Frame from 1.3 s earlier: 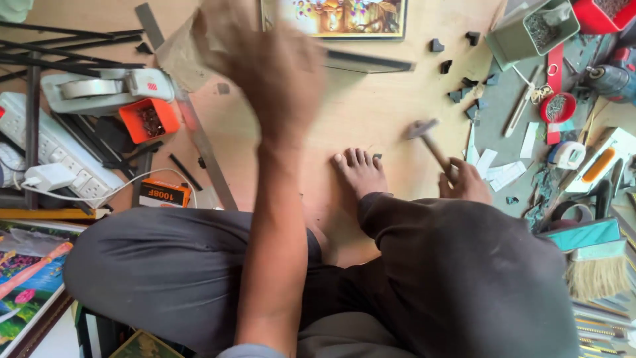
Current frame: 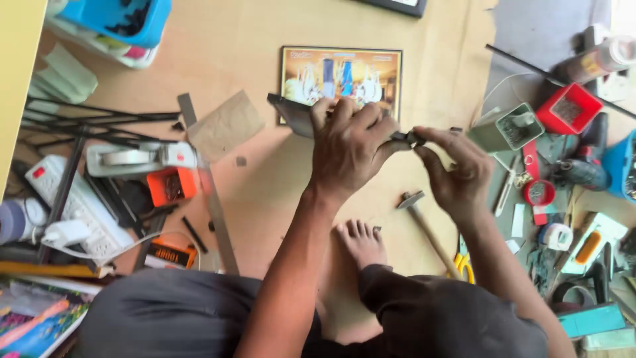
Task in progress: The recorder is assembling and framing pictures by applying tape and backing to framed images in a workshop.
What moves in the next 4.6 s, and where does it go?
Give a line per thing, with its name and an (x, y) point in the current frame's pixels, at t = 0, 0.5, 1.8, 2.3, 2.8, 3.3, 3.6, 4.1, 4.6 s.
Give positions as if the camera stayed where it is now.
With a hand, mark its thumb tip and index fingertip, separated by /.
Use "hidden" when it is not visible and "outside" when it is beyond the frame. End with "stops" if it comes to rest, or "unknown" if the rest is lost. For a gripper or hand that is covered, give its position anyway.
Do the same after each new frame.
small black-edged picture frame with grey backing: (338, 123) (333, 107) (321, 113) (320, 111) (322, 119) stops
black plastic corner piece: (411, 138) (400, 113) hidden (376, 109) (376, 116) (376, 119) (380, 125) (379, 116) hidden
left hand: (395, 126)/(389, 116) (401, 115)/(386, 96) (364, 137)/(373, 117) (371, 117)/(379, 101) (376, 122)/(382, 108) (372, 123)/(378, 112) (383, 131)/(379, 115) (386, 130)/(375, 112) (408, 132)/(373, 107)
right hand: (421, 140)/(421, 120) (408, 122)/(405, 103) (514, 102)/(519, 104) outside unknown

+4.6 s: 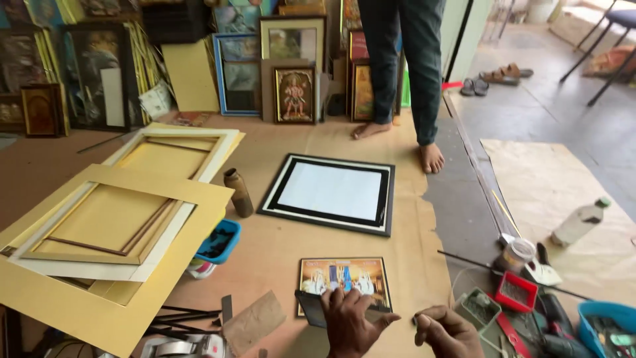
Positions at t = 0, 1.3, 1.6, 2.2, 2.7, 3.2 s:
small black-edged picture frame with grey backing: (341, 311) (341, 310) (348, 313) (345, 310) (347, 309) (354, 308)
left hand: (401, 314)/(375, 300) (392, 317)/(381, 299) (413, 322)/(390, 309) (404, 313)/(387, 304) (406, 314)/(389, 305) (411, 312)/(392, 303)
right hand: (427, 319)/(422, 318) (435, 299)/(441, 292) (430, 301)/(429, 296) (400, 306)/(402, 306) (402, 306)/(402, 306) (445, 328)/(444, 323)

